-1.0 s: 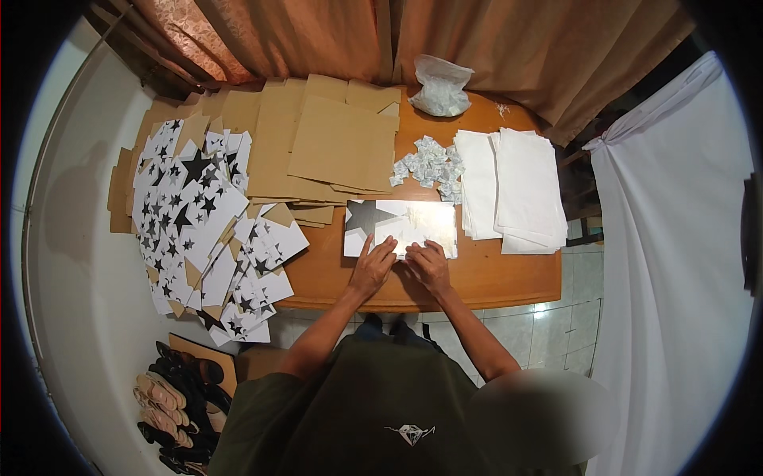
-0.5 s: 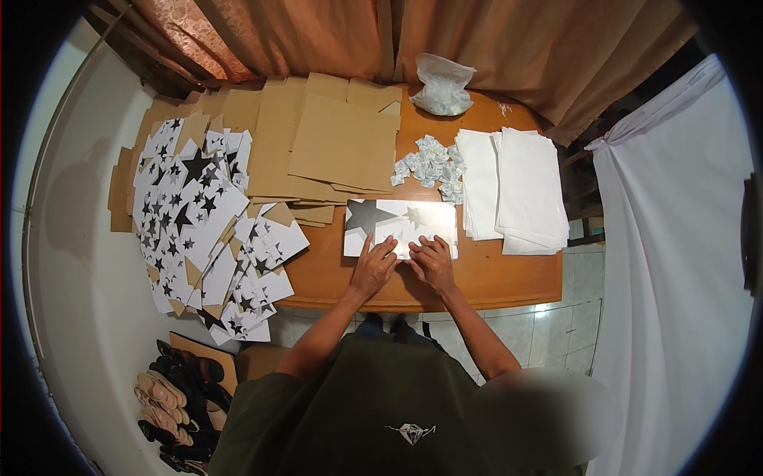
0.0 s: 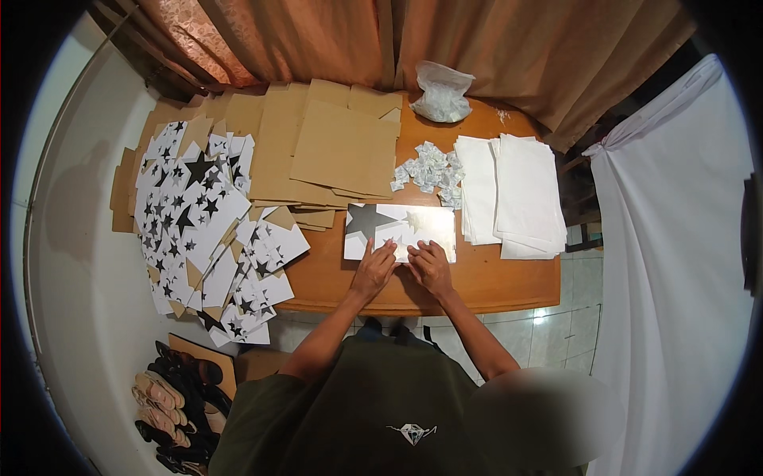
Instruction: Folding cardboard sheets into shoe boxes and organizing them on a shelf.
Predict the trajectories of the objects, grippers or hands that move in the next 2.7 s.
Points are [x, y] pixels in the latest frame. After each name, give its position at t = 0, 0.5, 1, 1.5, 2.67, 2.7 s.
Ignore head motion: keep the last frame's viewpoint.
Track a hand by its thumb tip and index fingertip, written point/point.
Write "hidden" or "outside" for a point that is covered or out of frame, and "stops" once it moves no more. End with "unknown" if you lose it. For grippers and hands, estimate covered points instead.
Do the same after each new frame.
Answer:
left hand: [396, 265]/[395, 255] [388, 266]/[398, 252] [391, 262]/[399, 240] [372, 253]/[355, 227] [379, 254]/[360, 252] [377, 253]/[362, 249]
right hand: [408, 265]/[411, 257] [407, 265]/[410, 253] [417, 262]/[420, 241] [425, 264]/[444, 234] [437, 256]/[438, 239] [437, 256]/[439, 236]

